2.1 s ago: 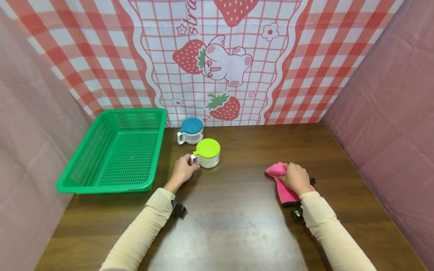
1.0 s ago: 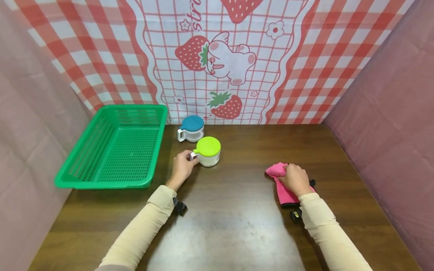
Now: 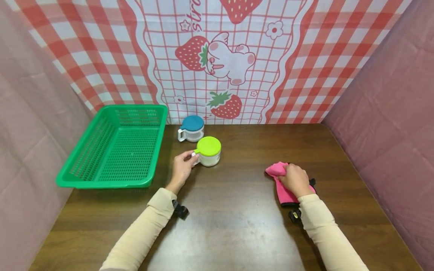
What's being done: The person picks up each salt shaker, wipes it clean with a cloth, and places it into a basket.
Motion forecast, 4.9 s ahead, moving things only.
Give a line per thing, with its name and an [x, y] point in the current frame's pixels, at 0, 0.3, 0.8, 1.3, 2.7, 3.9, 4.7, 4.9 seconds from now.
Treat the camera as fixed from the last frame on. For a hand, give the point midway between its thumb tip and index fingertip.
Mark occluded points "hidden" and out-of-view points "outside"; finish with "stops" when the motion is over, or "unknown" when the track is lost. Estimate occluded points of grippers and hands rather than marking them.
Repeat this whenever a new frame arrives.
salt shaker with lime green lid: [209, 151] [209, 150] [208, 150] [209, 149] [223, 152] [224, 160] stops
pink cloth with black edge: [285, 184] [284, 184] [283, 184] [279, 181] [266, 176] [260, 179] [256, 183] [253, 183]
left hand: [202, 153] [201, 153] [201, 153] [202, 152] [215, 155] [217, 162] [219, 161] [220, 160]
right hand: [284, 174] [284, 172] [283, 168] [281, 164] [268, 158] [260, 162] [256, 165] [254, 166]

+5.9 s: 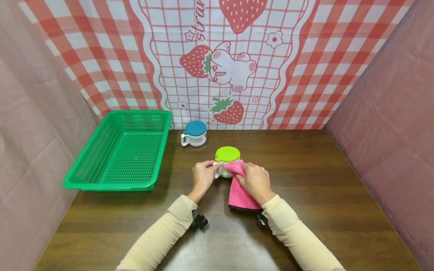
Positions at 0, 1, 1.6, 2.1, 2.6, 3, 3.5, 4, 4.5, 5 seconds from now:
pink cloth with black edge: [240, 188] [238, 193] [234, 193] [240, 196] [248, 191] [237, 192] [235, 191] [241, 190] [245, 186] [248, 183]
left hand: [224, 162] [223, 163] [224, 164] [223, 163] [223, 164] [224, 166] [223, 167] [222, 169] stops
right hand: [243, 173] [243, 176] [238, 176] [242, 180] [252, 178] [241, 179] [240, 177] [243, 175] [245, 172] [247, 170]

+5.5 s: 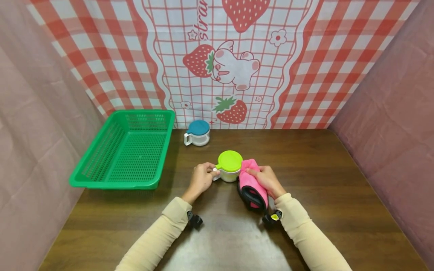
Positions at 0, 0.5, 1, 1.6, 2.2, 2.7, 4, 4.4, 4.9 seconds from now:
pink cloth with black edge: [252, 184] [252, 184] [251, 185] [251, 185] [253, 179] [252, 180] [235, 192] [235, 192] [242, 190]
right hand: [251, 172] [253, 172] [251, 172] [250, 170] [252, 166] [251, 167] [244, 179] [243, 179] [247, 176]

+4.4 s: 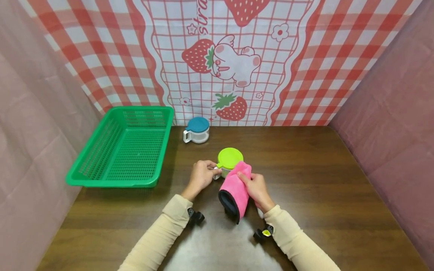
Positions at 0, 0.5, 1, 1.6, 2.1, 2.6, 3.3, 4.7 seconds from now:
salt shaker with lime green lid: [229, 161] [230, 163] [229, 168] [230, 171] [230, 171] [231, 171] [230, 170] [231, 174]
pink cloth with black edge: [235, 190] [242, 188] [250, 185] [255, 183] [256, 178] [257, 181] [252, 189] [257, 182]
right hand: [243, 177] [248, 174] [252, 169] [253, 167] [252, 163] [254, 166] [252, 173] [254, 169]

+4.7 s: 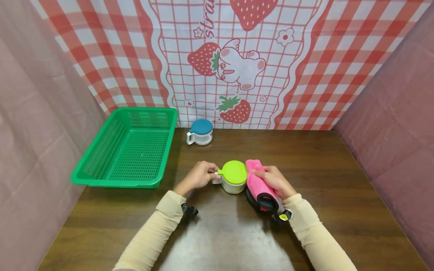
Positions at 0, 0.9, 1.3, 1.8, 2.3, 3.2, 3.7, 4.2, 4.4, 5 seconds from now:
pink cloth with black edge: [260, 185] [265, 188] [267, 191] [256, 196] [258, 194] [260, 190] [260, 189] [260, 187] [261, 185] [260, 182]
right hand: [257, 172] [262, 174] [266, 177] [257, 182] [257, 181] [256, 177] [255, 174] [254, 171] stops

